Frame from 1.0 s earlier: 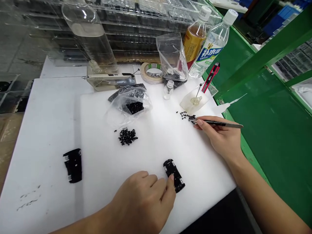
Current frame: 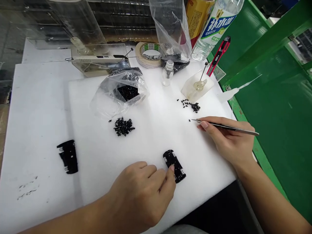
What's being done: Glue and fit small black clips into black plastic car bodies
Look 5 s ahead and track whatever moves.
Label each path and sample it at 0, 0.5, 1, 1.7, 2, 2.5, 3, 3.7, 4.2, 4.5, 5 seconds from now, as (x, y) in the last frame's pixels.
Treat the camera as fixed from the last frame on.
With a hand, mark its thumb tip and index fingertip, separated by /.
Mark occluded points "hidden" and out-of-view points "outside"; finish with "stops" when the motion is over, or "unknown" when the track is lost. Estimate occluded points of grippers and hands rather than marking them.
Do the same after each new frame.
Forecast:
metal tweezers: (225, 127) (224, 120) (224, 125) (225, 129) (226, 124) (223, 125) (230, 133) (208, 173) (204, 148) (204, 152) (204, 154)
small black clip: (190, 120) (190, 120) (187, 125) (188, 127) (188, 127) (188, 128) (187, 133) (170, 156) hidden hidden hidden
left hand: (163, 179)/(173, 173) (164, 179)/(172, 175) (165, 177)/(171, 175) (165, 176)/(170, 177) (165, 176)/(170, 176) (165, 175)/(170, 176) (168, 178)/(174, 174) (173, 181)/(171, 185) (174, 182)/(172, 182) (179, 185)/(176, 177) (180, 184)/(177, 177)
right hand: (204, 125)/(202, 119) (203, 120)/(201, 117) (202, 127)/(200, 122) (201, 131)/(199, 126) (202, 130)/(201, 123) (200, 129)/(198, 125) (198, 135)/(197, 131) (185, 164)/(177, 158) (181, 152)/(177, 146) (182, 156)/(176, 151) (182, 159)/(176, 153)

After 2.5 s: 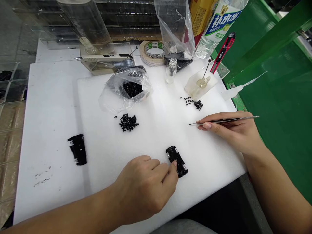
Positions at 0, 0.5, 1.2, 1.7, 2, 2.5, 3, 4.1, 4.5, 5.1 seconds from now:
thin needle applicator with black knob: (206, 70) (206, 70) (206, 70) (206, 70) (206, 70) (206, 70) (206, 70) (219, 63) (240, 122) (201, 145)
metal tweezers: (225, 121) (232, 128) (207, 166) (204, 143) (204, 147) (205, 149) (205, 149) (180, 118) stops
small black clip: (190, 124) (189, 129) (173, 151) hidden hidden hidden hidden hidden hidden hidden
left hand: (168, 170)/(173, 171) (170, 172)/(176, 169) (176, 176)/(173, 179) (176, 176)/(174, 177) (181, 179)/(179, 172) (182, 179)/(179, 172) (181, 179)/(179, 173) (179, 176)/(179, 168) (178, 173)/(174, 174) (181, 176)/(175, 172)
right hand: (202, 126)/(201, 121) (200, 131)/(199, 127) (187, 159)/(180, 152) (183, 147)/(180, 142) (184, 152)/(178, 146) (184, 154)/(179, 148) (185, 153)/(179, 146) (210, 59)/(215, 70) (247, 129)/(255, 133) (202, 147)/(206, 146)

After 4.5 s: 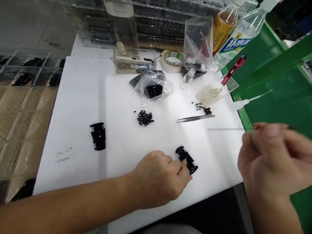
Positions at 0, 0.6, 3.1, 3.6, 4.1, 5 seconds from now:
thin needle applicator with black knob: (246, 129) (207, 147) hidden hidden (223, 90) (223, 90)
black plastic car body: hidden hidden hidden hidden (186, 179) (191, 160)
white glue bottle with long nozzle: (240, 104) (240, 104) (240, 104) (240, 104) (240, 104) (239, 148)
left hand: (184, 169)/(180, 170) (187, 172)/(181, 168) outside unknown
right hand: (253, 134)/(260, 137) (209, 147)/(214, 146) unknown

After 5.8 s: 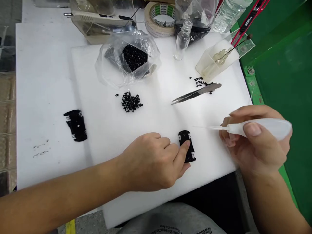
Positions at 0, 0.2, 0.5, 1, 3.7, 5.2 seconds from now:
metal tweezers: (196, 94) (196, 94) (196, 94) (196, 94) (196, 94) (157, 94)
white glue bottle with long nozzle: (261, 129) (250, 124) (241, 123) (239, 123) (278, 93) (244, 79)
left hand: (187, 161)/(188, 144) (186, 162)/(187, 145) (187, 161)/(187, 145) (187, 161)/(188, 144) (186, 161)/(188, 145) (176, 158)/(182, 150)
right hand: (248, 126)/(232, 120) (255, 115)/(227, 125) (235, 108)/(219, 125) (231, 108)/(218, 125) (260, 96)/(281, 83) (136, 109)/(135, 104)

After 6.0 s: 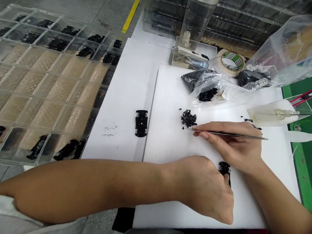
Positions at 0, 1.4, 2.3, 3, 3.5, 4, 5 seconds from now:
metal tweezers: (228, 134) (221, 131) (278, 223) (272, 209) (270, 196) (271, 202) (271, 206)
small black clip: (183, 128) (181, 129) (221, 168) (223, 166) (220, 166) (221, 167) hidden
left hand: (219, 186)/(211, 187) (220, 185)/(214, 183) (223, 194)/(215, 195) (224, 195)/(215, 195) (224, 194)/(215, 190) (221, 194)/(214, 192) (223, 193)/(218, 189)
right hand: (201, 134)/(198, 128) (197, 134)/(193, 128) (234, 188)/(243, 178) (238, 186)/(248, 175) (235, 182)/(238, 172) (236, 181)/(241, 174) (237, 184)/(241, 179)

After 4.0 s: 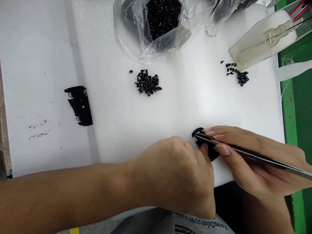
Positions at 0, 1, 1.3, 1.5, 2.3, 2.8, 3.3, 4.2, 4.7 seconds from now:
metal tweezers: (254, 156) (254, 160) (254, 164) (254, 170) (257, 159) (254, 176) (255, 122) (250, 167) (252, 164)
left hand: (201, 162)/(194, 163) (203, 162)/(199, 158) (199, 165)/(194, 167) (199, 165)/(192, 170) (203, 164)/(196, 161) (199, 164)/(191, 172) (203, 161)/(200, 155) (201, 165)/(193, 169) (203, 163)/(193, 169)
right hand: (216, 145)/(217, 138) (217, 148)/(217, 144) (215, 150)/(216, 143) (212, 155)/(213, 145) (222, 147)/(223, 139) (211, 159)/(211, 148) (214, 132)/(215, 126) (216, 153)/(215, 142) (216, 150)/(217, 140)

